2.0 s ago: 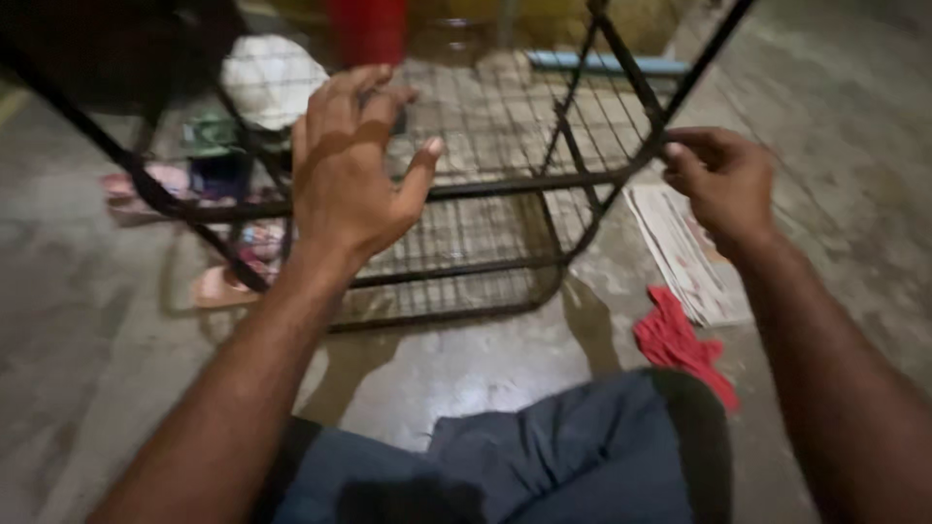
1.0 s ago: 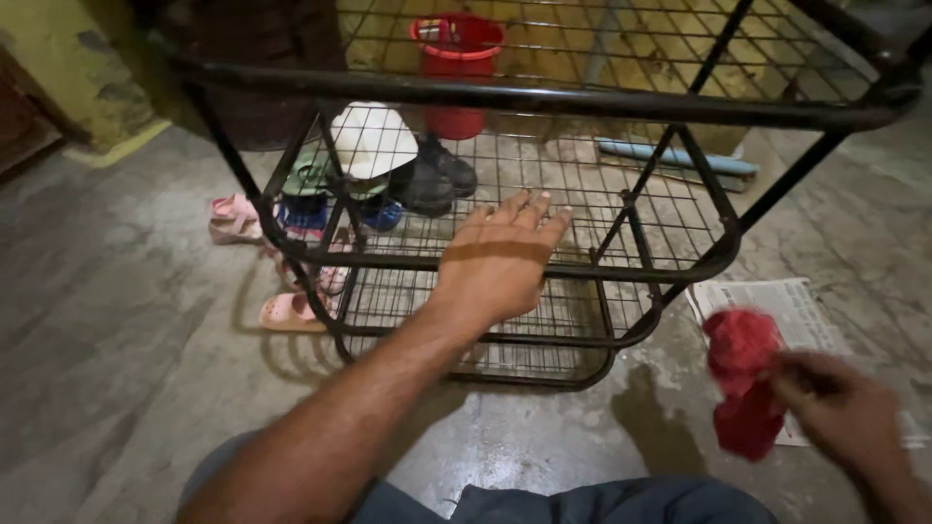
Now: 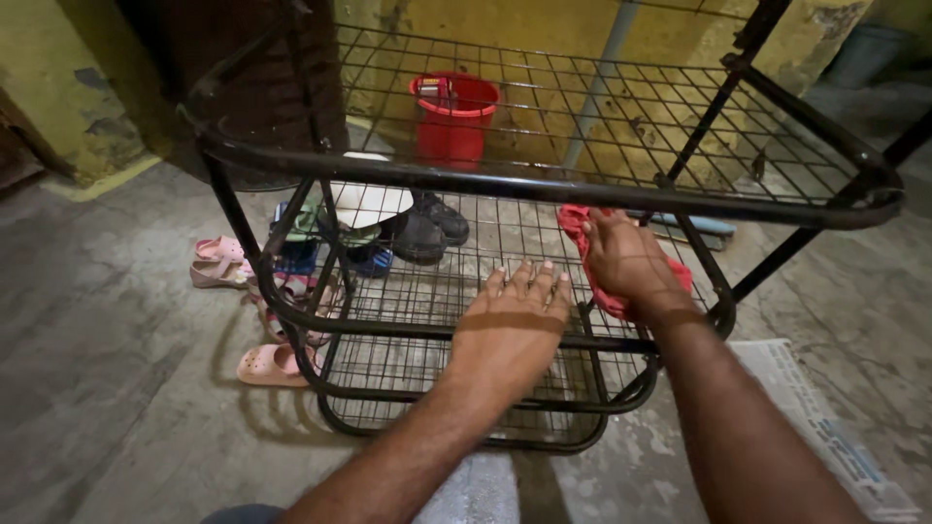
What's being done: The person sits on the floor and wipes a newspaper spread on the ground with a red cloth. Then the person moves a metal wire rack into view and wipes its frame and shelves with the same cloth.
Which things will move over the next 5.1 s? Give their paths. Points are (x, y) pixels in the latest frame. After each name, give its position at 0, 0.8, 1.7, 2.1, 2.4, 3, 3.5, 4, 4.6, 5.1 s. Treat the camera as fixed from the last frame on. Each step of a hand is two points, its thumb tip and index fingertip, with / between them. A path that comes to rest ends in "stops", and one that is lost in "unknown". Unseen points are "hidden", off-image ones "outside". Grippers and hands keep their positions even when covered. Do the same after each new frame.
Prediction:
red cloth: (612, 265) (658, 272) (742, 322) (717, 325) (700, 343) (724, 393) outside outside (815, 178) (729, 161)
left hand: (545, 315)/(555, 276) (534, 309)/(554, 267) (537, 308)/(555, 265) (536, 303)/(553, 263) (535, 302)/(551, 261) (565, 350)/(581, 264) (646, 218)/(575, 153) (623, 215)/(554, 170) (602, 212)/(558, 173) (555, 179)/(558, 169)
right hand: (581, 220)/(586, 206) (665, 257)/(652, 242) (759, 311)/(740, 300) (748, 294)/(719, 290) (728, 316)/(689, 331) (776, 385)/(759, 357) (886, 182)/(883, 154) (712, 168)/(723, 163) (720, 202)/(775, 168) (613, 209)/(626, 164)

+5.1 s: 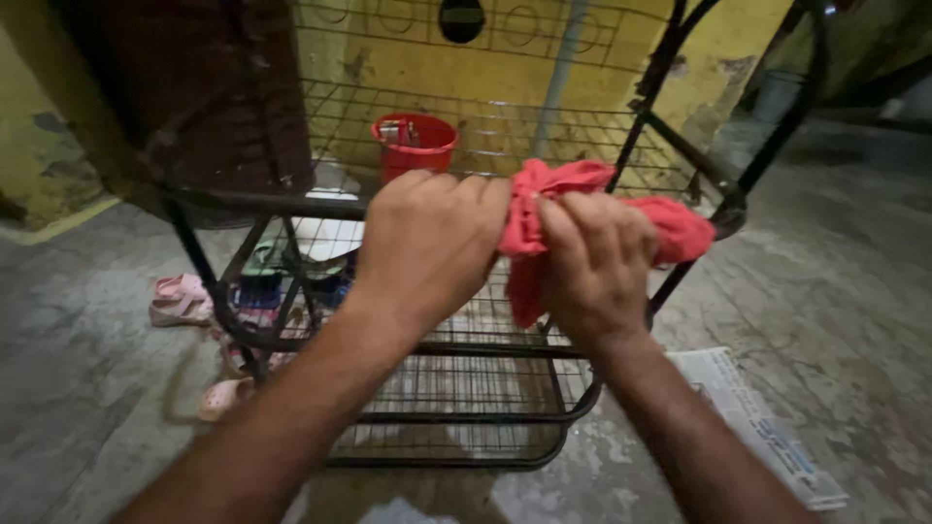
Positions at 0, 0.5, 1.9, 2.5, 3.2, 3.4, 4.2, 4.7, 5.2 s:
red cloth: (582, 215) (558, 269) (480, 254) (273, 251) (201, 251) (247, 272) outside (322, 267) (309, 242)
left hand: (488, 220)/(489, 212) (519, 260)/(602, 152) (491, 216)/(521, 174) (262, 204)/(289, 173) (192, 182)/(201, 143) (294, 166)/(305, 144) outside (352, 141)/(370, 124) (298, 238)/(265, 188)
right hand: (543, 243)/(547, 206) (615, 222)/(614, 181) (688, 199)/(653, 202) (680, 230)/(649, 234) (686, 229)/(656, 238) (692, 225)/(662, 236) (682, 232)/(664, 247) (680, 225)/(653, 232) (669, 227)/(655, 244)

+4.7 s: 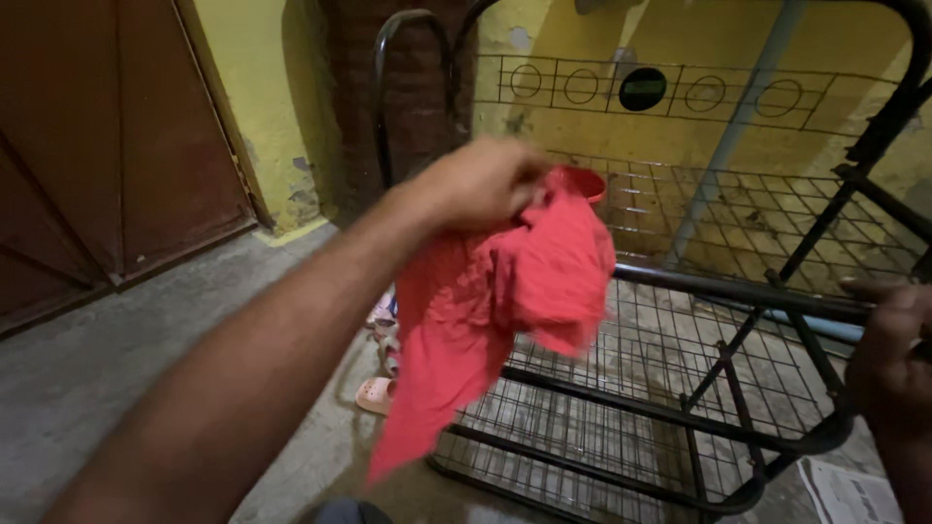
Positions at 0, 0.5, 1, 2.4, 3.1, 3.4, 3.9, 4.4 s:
red cloth: (495, 291) (500, 270) (680, 205) (740, 270) (807, 314) (795, 308) outside (893, 238)
left hand: (539, 191)/(554, 177) (493, 266)/(476, 225) (606, 131)/(615, 123) (682, 232)/(638, 182) (642, 275)/(664, 213) (685, 272)/(700, 230) (692, 277)/(705, 240) (699, 281)/(715, 244)
right hand: (897, 306)/(854, 309) (880, 306)/(856, 323) (887, 306)/(854, 320) (758, 263)/(740, 239) (796, 270)/(788, 240) (819, 269)/(813, 259) outside (847, 195)/(862, 171)

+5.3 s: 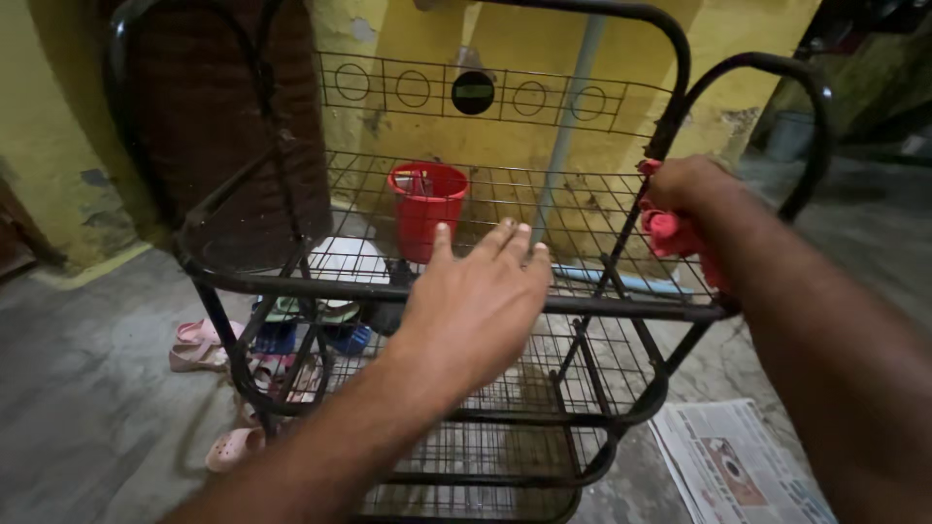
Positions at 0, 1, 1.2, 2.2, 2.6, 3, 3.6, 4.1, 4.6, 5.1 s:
red cloth: (673, 226) (716, 270) (702, 261) (539, 234) (542, 275) (538, 251) (466, 229) (432, 99) (324, 173) (277, 142)
left hand: (518, 287)/(534, 239) (622, 304)/(549, 230) (621, 298)/(545, 226) (565, 297)/(531, 284) (580, 283)/(566, 178) (539, 220)/(509, 180) (492, 151)/(457, 184) (434, 62)/(403, 34) (312, 171)/(258, 127) (261, 123)/(230, 82)
right hand: (653, 196)/(664, 190) (688, 232)/(705, 231) (719, 261)/(725, 253) (550, 193)/(546, 167) (560, 227)/(562, 198) (572, 243)/(570, 227) (571, 236)/(571, 217) (551, 245)/(557, 237) stops

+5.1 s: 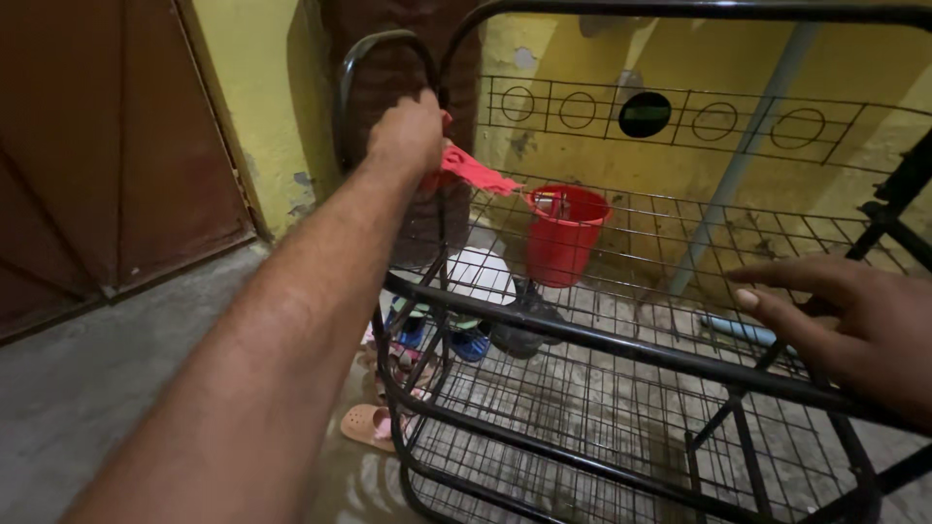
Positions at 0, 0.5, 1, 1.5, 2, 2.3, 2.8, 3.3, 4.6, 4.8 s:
red cloth: (454, 163) (470, 175) (462, 182) (459, 193) (458, 201) (466, 216) (452, 194) (426, 205) (670, 202) outside
left hand: (444, 146)/(426, 111) (433, 194)/(438, 191) (427, 205)/(433, 177) (407, 230)/(414, 207) (403, 235)/(399, 225) (446, 242)/(427, 211) (434, 159)/(439, 140) (422, 175)/(414, 167) (670, 159)/(653, 131) (752, 282)/(691, 231)
right hand: (746, 300)/(752, 288) (742, 292)/(741, 280) (746, 307)/(760, 313) (745, 295)/(760, 307) (751, 296)/(754, 283) (757, 299)/(757, 286) (753, 304)/(760, 295) (748, 304)/(758, 299) (679, 211)/(694, 123) (923, 160)/outside

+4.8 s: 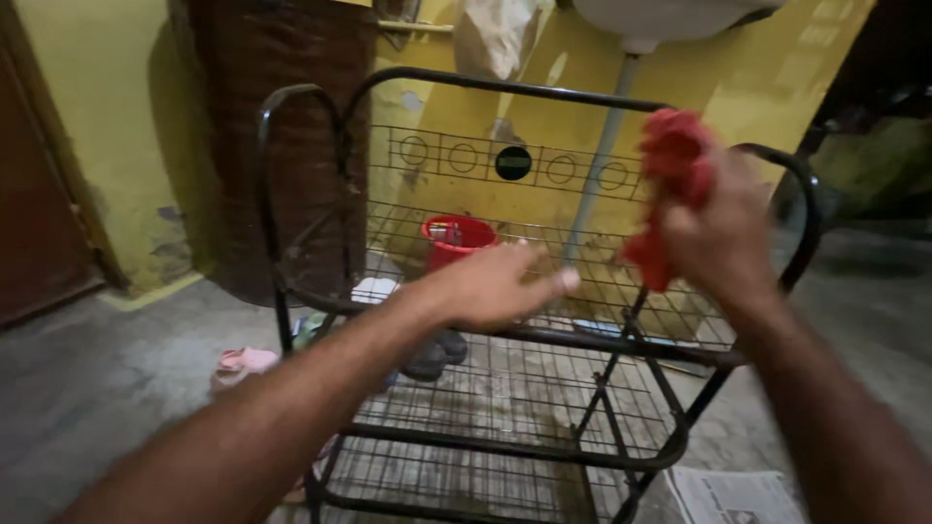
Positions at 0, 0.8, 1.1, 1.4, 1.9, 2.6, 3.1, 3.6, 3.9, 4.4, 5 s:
red cloth: (670, 182) (780, 210) (782, 246) (774, 253) (788, 200) (755, 178) (730, 168) (742, 163) (740, 170) (739, 195) (753, 192)
left hand: (578, 279)/(542, 247) (587, 328)/(554, 279) (588, 332)/(555, 282) (584, 337)/(553, 287) (586, 337)/(552, 290) (585, 332)/(548, 288) (581, 339)/(543, 291) (577, 355)/(546, 294) (574, 355)/(539, 297) (584, 355)/(546, 299) (585, 350)/(550, 288)
right hand: (667, 192)/(671, 153) (790, 218)/(802, 192) (789, 263)/(773, 252) (784, 253)/(789, 239) (806, 181)/(824, 165) (761, 142)/(758, 164) (733, 120)/(730, 148) (737, 129)/(742, 149) (735, 136)/(769, 134) (705, 168)/(718, 192) (760, 145)/(760, 167)

